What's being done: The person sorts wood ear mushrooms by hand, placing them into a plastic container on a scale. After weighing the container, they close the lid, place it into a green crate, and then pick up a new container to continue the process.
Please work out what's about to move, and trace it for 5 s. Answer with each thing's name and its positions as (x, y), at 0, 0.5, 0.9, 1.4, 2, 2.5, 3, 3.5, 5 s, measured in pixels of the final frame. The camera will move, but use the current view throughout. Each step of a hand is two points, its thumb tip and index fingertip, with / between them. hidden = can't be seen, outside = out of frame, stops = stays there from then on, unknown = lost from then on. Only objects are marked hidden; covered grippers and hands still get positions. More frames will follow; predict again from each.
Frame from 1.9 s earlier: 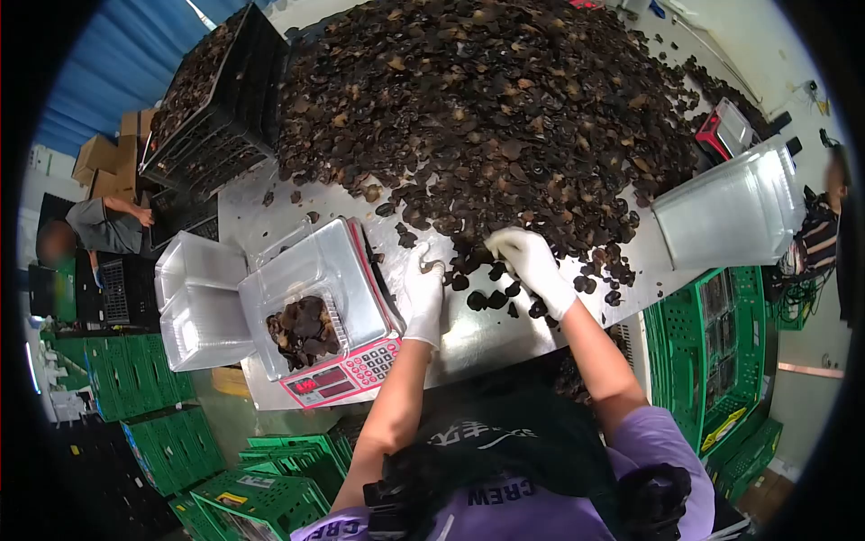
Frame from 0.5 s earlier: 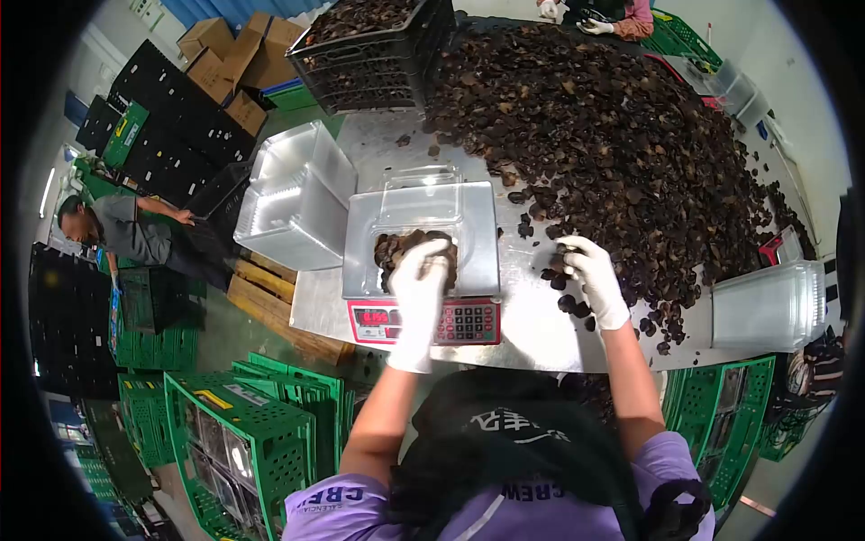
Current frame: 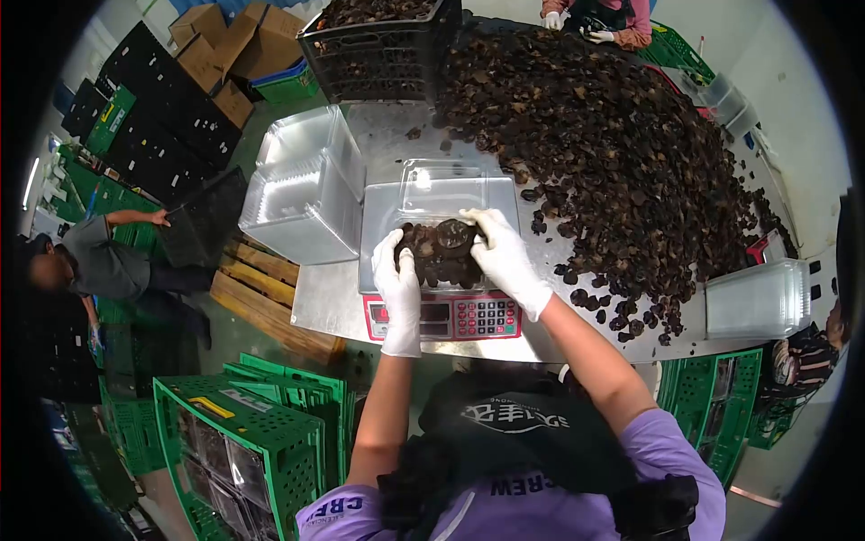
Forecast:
clear plastic clamshell container: (442, 235) (437, 235) (437, 235) (441, 237) (443, 236) (443, 236) (443, 236) (443, 236) (420, 291)
wood ear mushroom piece: hidden hidden hidden hidden hidden (556, 202) (496, 236) hidden hidden
left hand: (405, 253)/(399, 234) (368, 286)/(364, 254) (373, 276)/(368, 260) (408, 281)/(401, 273) (398, 289)/(393, 273) (387, 304)/(384, 288) (398, 297)/(394, 285) (360, 261)/(352, 246) (386, 337)/(378, 322)
right hand: (482, 243)/(466, 213) (500, 257)/(491, 246) (473, 267)/(474, 249) (501, 274)/(499, 257) (553, 243)/(554, 231) (554, 211)/(556, 205) (504, 247)/(501, 232) (533, 270)/(529, 251) (485, 309)/(490, 305)

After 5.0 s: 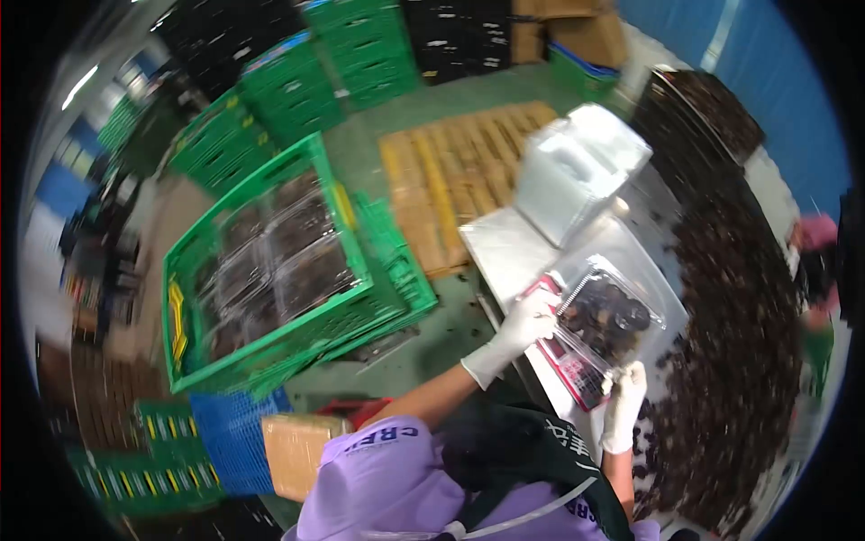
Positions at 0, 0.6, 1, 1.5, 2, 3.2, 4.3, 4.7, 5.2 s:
clear plastic clamshell container: (601, 319) (233, 313) (247, 319) (243, 323) (227, 328) hidden hidden hidden hidden
clear plastic clamshell container: hidden hidden hidden hidden hidden (697, 268) (649, 326) stops
handful of wood ear mushrooms: hidden hidden hidden hidden hidden hidden (633, 472) (645, 466) (651, 493)
handful of wood ear mushrooms: hidden hidden hidden hidden hidden hidden (622, 528) (637, 500) outside
left hand: (553, 320)/(559, 306) (201, 349)/(206, 345) (267, 335)/(241, 304) (239, 304)/(236, 307) (283, 273)/(271, 259) (630, 300)/(651, 306) (627, 476)/(633, 465) (645, 465)/(647, 463) (645, 498)/(651, 489)
right hand: (618, 373)/(624, 374) (496, 352)/(488, 338) (527, 356)/(520, 349) (524, 356)/(519, 353) (484, 355)/(482, 350) (585, 439)/(588, 432) (621, 528)/(626, 527) (633, 500)/(637, 503) outside/(613, 540)

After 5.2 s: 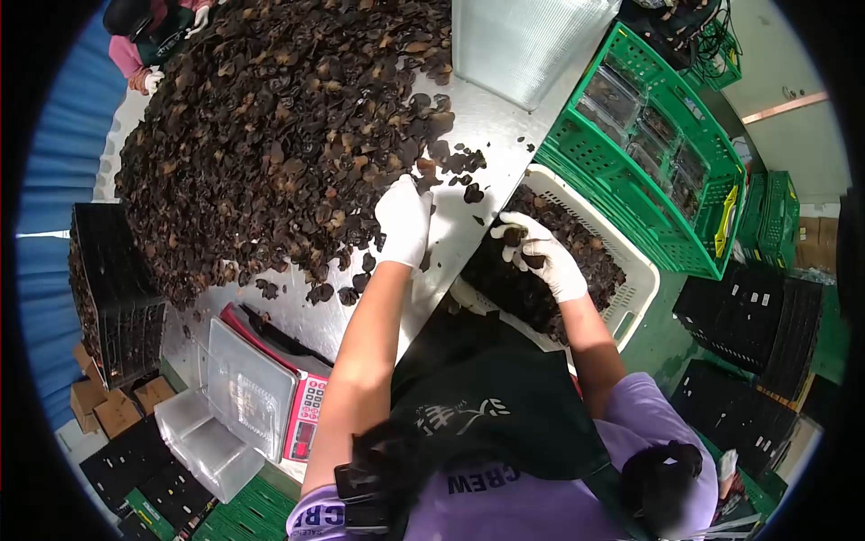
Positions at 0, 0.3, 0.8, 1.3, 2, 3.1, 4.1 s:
handful of wood ear mushrooms: (420, 187) (411, 197) (427, 170) (399, 181) (426, 178) (388, 172) (242, 427)
handful of wood ear mushrooms: (520, 246) (476, 173) (513, 177) hidden hidden (469, 126) (252, 382)
left hand: (430, 192)/(414, 191) (411, 200)/(416, 204) (421, 164)/(420, 164) (409, 181)/(412, 174) (430, 181)/(424, 170) (386, 146)/(394, 144) (236, 423)/(237, 419)
right hand: (528, 242)/(506, 228) (465, 172)/(468, 173) (509, 154)/(506, 153) (432, 147)/(441, 139) (445, 172)/(449, 164) (473, 112)/(458, 109) (255, 391)/(249, 390)

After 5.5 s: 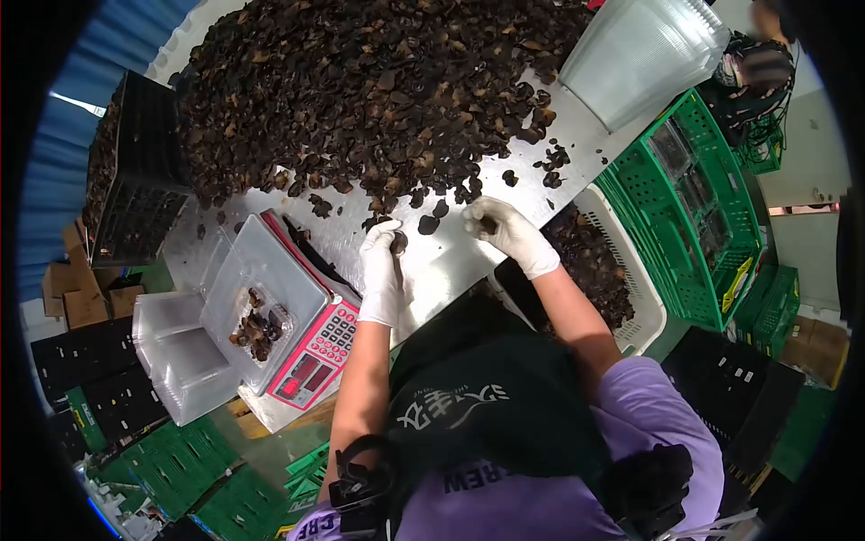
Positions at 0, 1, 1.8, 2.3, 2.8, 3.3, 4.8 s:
handful of wood ear mushrooms: (396, 241) (406, 220) (404, 205) (412, 191) (350, 230) (230, 346) hidden
handful of wood ear mushrooms: (487, 225) (516, 209) (484, 186) (483, 173) (440, 158) (235, 331) hidden
left hand: (390, 229)/(398, 223) (400, 212)/(406, 212) (412, 201)/(409, 184) (413, 178)/(415, 176) (345, 224)/(342, 207) (223, 344)/(219, 341) (409, 178)/(401, 163)
right hand: (482, 210)/(474, 216) (499, 219)/(501, 207) (476, 185)/(484, 192) (472, 164)/(466, 160) (430, 158)/(428, 157) (237, 338)/(228, 321) (451, 207)/(458, 198)

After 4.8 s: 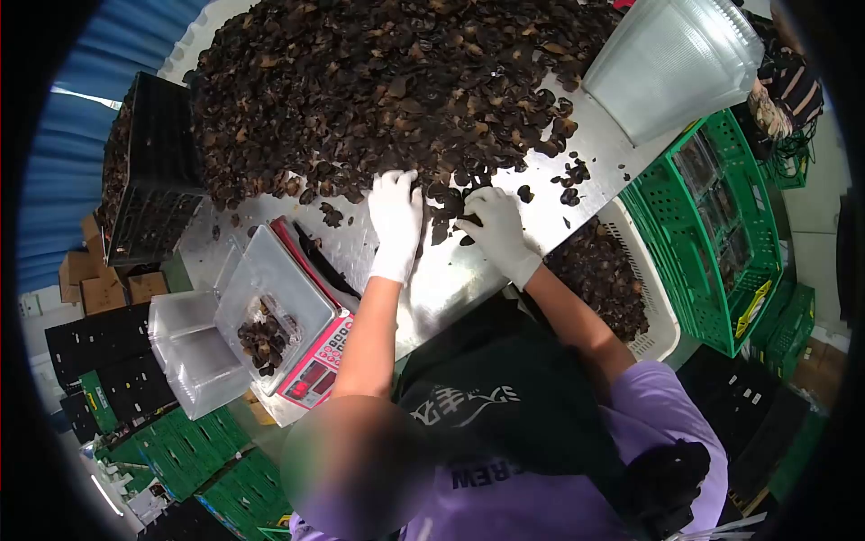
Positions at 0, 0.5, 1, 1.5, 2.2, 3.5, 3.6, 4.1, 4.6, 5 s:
handful of wood ear mushrooms: hidden (395, 196) (430, 194) (396, 207) (407, 177) (233, 361) (238, 358) (246, 354) hidden hidden
handful of wood ear mushrooms: hidden (452, 183) (478, 183) (489, 198) (460, 160) (357, 210) (282, 270) (256, 327) hidden hidden
left hand: (419, 193)/(411, 177) (400, 192)/(394, 183) (437, 195)/(425, 187) (387, 202)/(392, 190) (414, 172)/(415, 172) (224, 361)/(219, 357) (236, 351)/(228, 347) (246, 363)/(229, 357) (419, 217)/(416, 210) (398, 221)/(399, 212)
right hand: (462, 224)/(469, 215) (442, 181)/(452, 174) (468, 186)/(471, 187) (505, 213)/(478, 186) (453, 169)/(455, 158) (350, 215)/(355, 211) (281, 276)/(282, 273) (283, 322)/(250, 293) (460, 220)/(461, 192) (432, 198)/(432, 184)

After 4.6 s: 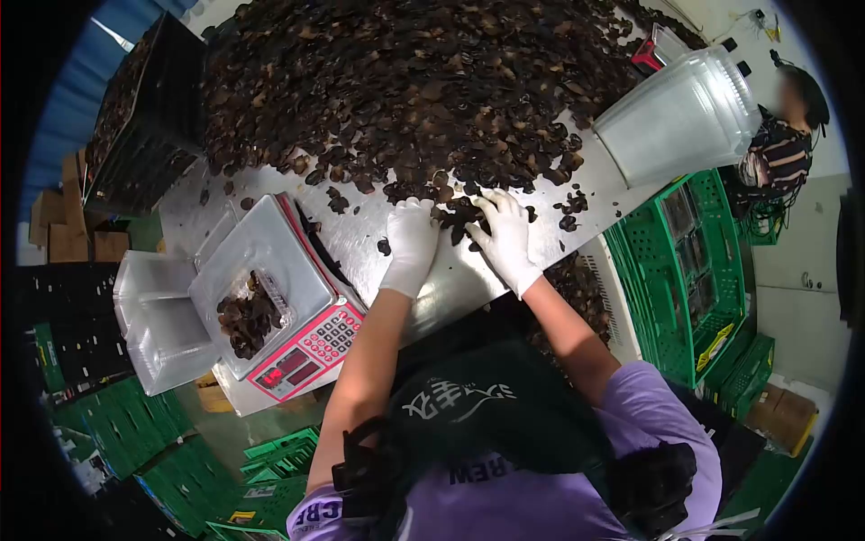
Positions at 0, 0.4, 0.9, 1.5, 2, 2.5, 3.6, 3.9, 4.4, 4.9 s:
handful of wood ear mushrooms: hidden (414, 211) (414, 145) (388, 146) (422, 97) (401, 141) (229, 325) hidden hidden hidden
handful of wood ear mushrooms: hidden hidden (516, 200) (515, 163) (513, 135) (490, 131) (231, 310) hidden hidden hidden
left hand: (430, 218)/(428, 211) (416, 216)/(416, 208) (419, 146)/(415, 137) (377, 129)/(387, 132) (438, 92)/(425, 91) (395, 122)/(400, 124) (210, 327)/(211, 312) (196, 351)/(193, 336) (423, 280)/(427, 271) (445, 249)/(437, 256)
right hand: (471, 227)/(477, 201) (444, 202)/(447, 189) (525, 205)/(512, 183) (432, 122)/(445, 116) (526, 123)/(515, 120) (518, 125)/(489, 112) (241, 318)/(221, 293) (385, 257)/(381, 225) (509, 268)/(514, 247) (487, 246)/(484, 238)

